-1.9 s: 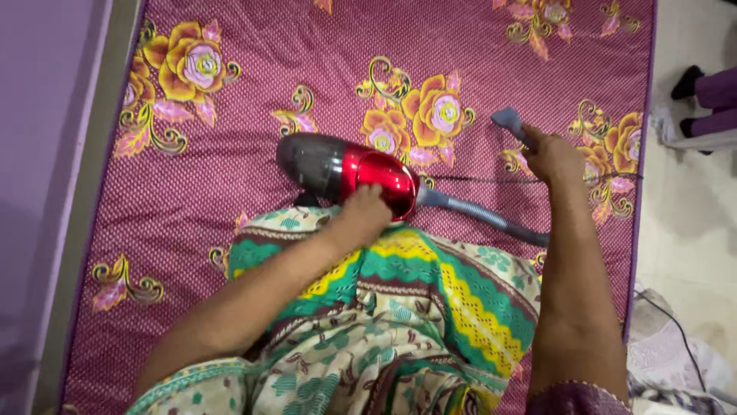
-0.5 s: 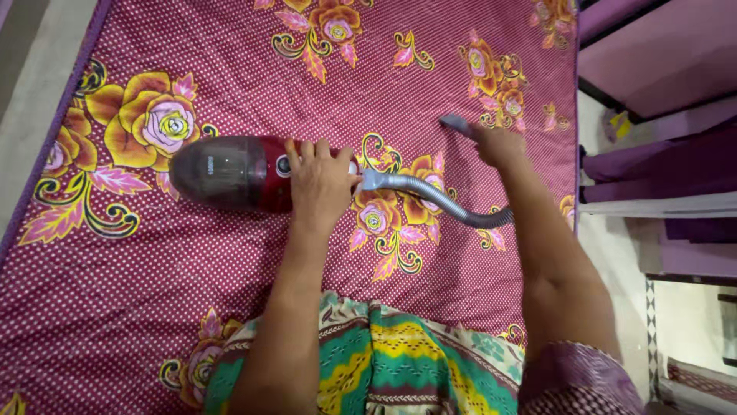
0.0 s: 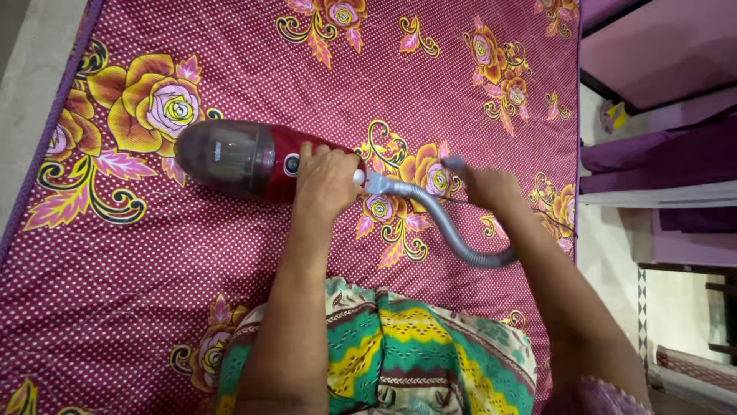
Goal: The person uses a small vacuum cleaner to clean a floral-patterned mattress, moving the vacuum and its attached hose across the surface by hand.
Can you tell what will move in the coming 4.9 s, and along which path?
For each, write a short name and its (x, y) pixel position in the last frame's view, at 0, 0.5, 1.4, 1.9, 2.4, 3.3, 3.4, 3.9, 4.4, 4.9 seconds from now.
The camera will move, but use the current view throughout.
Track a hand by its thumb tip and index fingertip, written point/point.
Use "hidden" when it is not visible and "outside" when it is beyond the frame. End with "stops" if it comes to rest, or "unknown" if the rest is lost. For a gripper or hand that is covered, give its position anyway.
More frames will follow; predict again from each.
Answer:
red handheld vacuum cleaner: (274, 163) (232, 179) (301, 211) (323, 237) (276, 214) (248, 196) (247, 194) (238, 190) (230, 185) (237, 191)
gray vacuum hose with nozzle: (484, 261) (464, 253) (472, 360) (488, 342) (481, 307) (466, 261) (466, 277) (463, 255) (455, 302) (459, 306)
left hand: (365, 190)/(353, 172) (325, 186)/(316, 187) (369, 243)/(360, 236) (383, 278)/(374, 247) (364, 235)/(345, 226) (333, 217)/(317, 210) (331, 218)/(316, 208) (322, 207)/(313, 204) (320, 204)/(305, 202) (334, 221)/(316, 211)
right hand: (469, 185)/(465, 170) (437, 154)/(438, 131) (478, 276)/(474, 253) (497, 253)/(498, 239) (466, 208)/(465, 191) (403, 146)/(408, 125) (405, 171)/(406, 144) (404, 161)/(403, 138) (387, 220)/(376, 196) (418, 212)/(417, 192)

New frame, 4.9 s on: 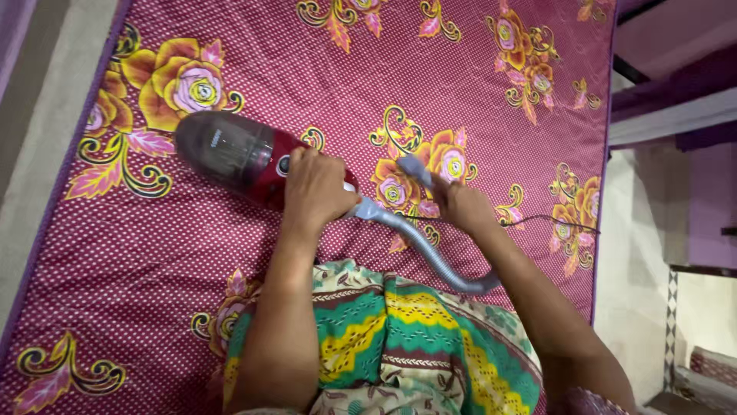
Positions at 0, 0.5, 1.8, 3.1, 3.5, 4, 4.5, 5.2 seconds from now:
red handheld vacuum cleaner: (267, 165) (294, 173) (315, 181) (358, 180) (377, 195) (388, 188) (394, 194) (411, 213)
gray vacuum hose with nozzle: (472, 286) (475, 289) (508, 302) (526, 301) (544, 302) (530, 333) (535, 313) (545, 302)
left hand: (355, 197)/(339, 187) (375, 212)/(367, 193) (408, 201)/(390, 175) (438, 210)/(432, 185) (447, 229)/(445, 202) (451, 228)/(451, 197) (454, 232)/(453, 199) (469, 251)/(467, 217)
right hand: (436, 194)/(436, 175) (488, 195)/(486, 177) (506, 237)/(502, 223) (532, 235)/(529, 216) (563, 215)/(562, 198) (548, 269)/(539, 255) (563, 237)/(561, 219) (580, 219)/(581, 203)

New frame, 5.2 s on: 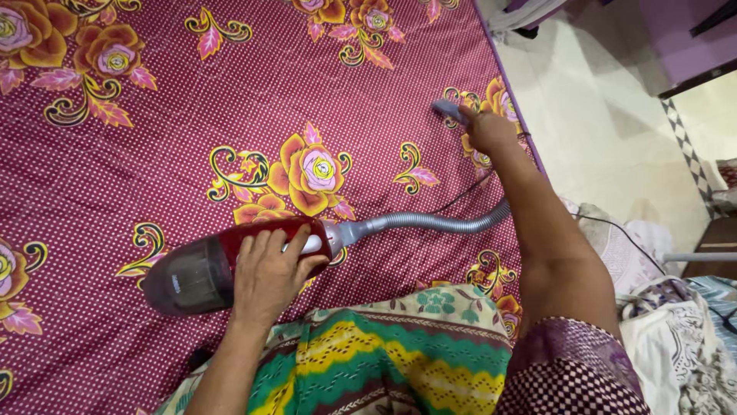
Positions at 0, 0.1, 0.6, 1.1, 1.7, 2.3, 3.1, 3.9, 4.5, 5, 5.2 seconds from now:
red handheld vacuum cleaner: (233, 266) (232, 266) (256, 267) (262, 272) (314, 263) (278, 271) (239, 267) (201, 257) (182, 249) stops
gray vacuum hose with nozzle: (480, 224) (482, 231) (507, 255) (509, 251) (523, 237) (519, 247) (502, 257) (470, 236) (471, 266) (448, 226) (467, 259)
left hand: (324, 260)/(305, 226) (325, 259)/(306, 227) (347, 274)/(330, 240) (353, 268)/(335, 232) (396, 261)/(381, 227) (363, 266)/(354, 236) (326, 271)/(321, 254) (288, 247)/(277, 244) (269, 239)/(262, 235) (275, 254)/(270, 226) (275, 257)/(269, 228)
right hand: (468, 126)/(462, 108) (472, 138)/(465, 120) (490, 154)/(489, 150) (503, 162)/(504, 159) (527, 137)/(518, 128) (492, 153)/(489, 144) (450, 159)/(443, 148) (400, 144)/(386, 125) (404, 189)/(395, 176) (361, 135)/(352, 117) (387, 184)/(372, 168)

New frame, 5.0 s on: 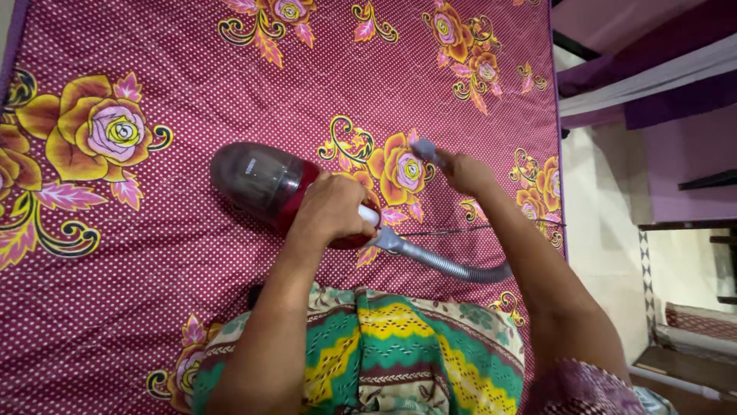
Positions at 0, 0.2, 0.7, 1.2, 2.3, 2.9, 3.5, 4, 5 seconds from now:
red handheld vacuum cleaner: (296, 194) (295, 198) (261, 199) (257, 193) (218, 198) (218, 200) (239, 195) (235, 198) (328, 232)
gray vacuum hose with nozzle: (492, 274) (505, 309) (467, 235) (484, 278) (435, 222) (441, 222) (470, 287) (469, 305) (487, 327)
left hand: (372, 235)/(373, 210) (372, 238)/(373, 211) (350, 199)/(329, 197) (330, 208)/(332, 197) (309, 196)/(297, 192) (309, 197)/(300, 194) (318, 208)/(311, 206) (323, 215)/(313, 211) (395, 265)/(372, 238)
right hand: (444, 168)/(440, 151) (452, 218)/(442, 199) (399, 137)/(398, 118) (414, 187)/(404, 168) (343, 153)/(332, 127) (362, 124)/(357, 103) (409, 188)/(402, 170) (433, 202)/(430, 181) (493, 244)/(489, 241)

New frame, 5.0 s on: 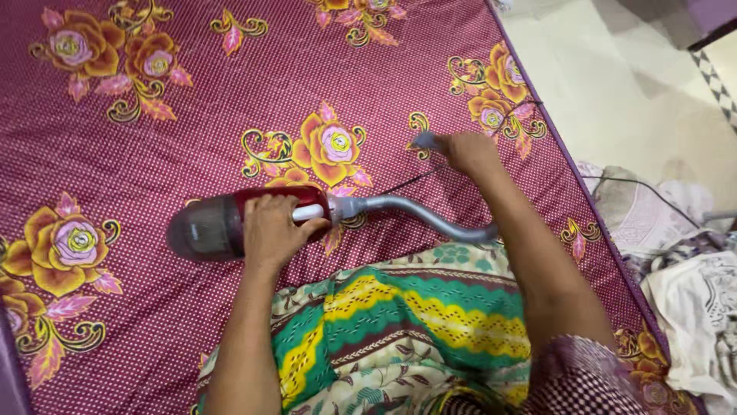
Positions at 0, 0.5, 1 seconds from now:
red handheld vacuum cleaner: (248, 222) (259, 232) (184, 265)
gray vacuum hose with nozzle: (472, 235) (465, 219) (401, 205)
left hand: (326, 223)/(298, 208) (334, 220)/(306, 206) (250, 221)/(217, 214)
right hand: (446, 155)/(445, 153) (450, 160)/(439, 154) (398, 135)/(399, 125)

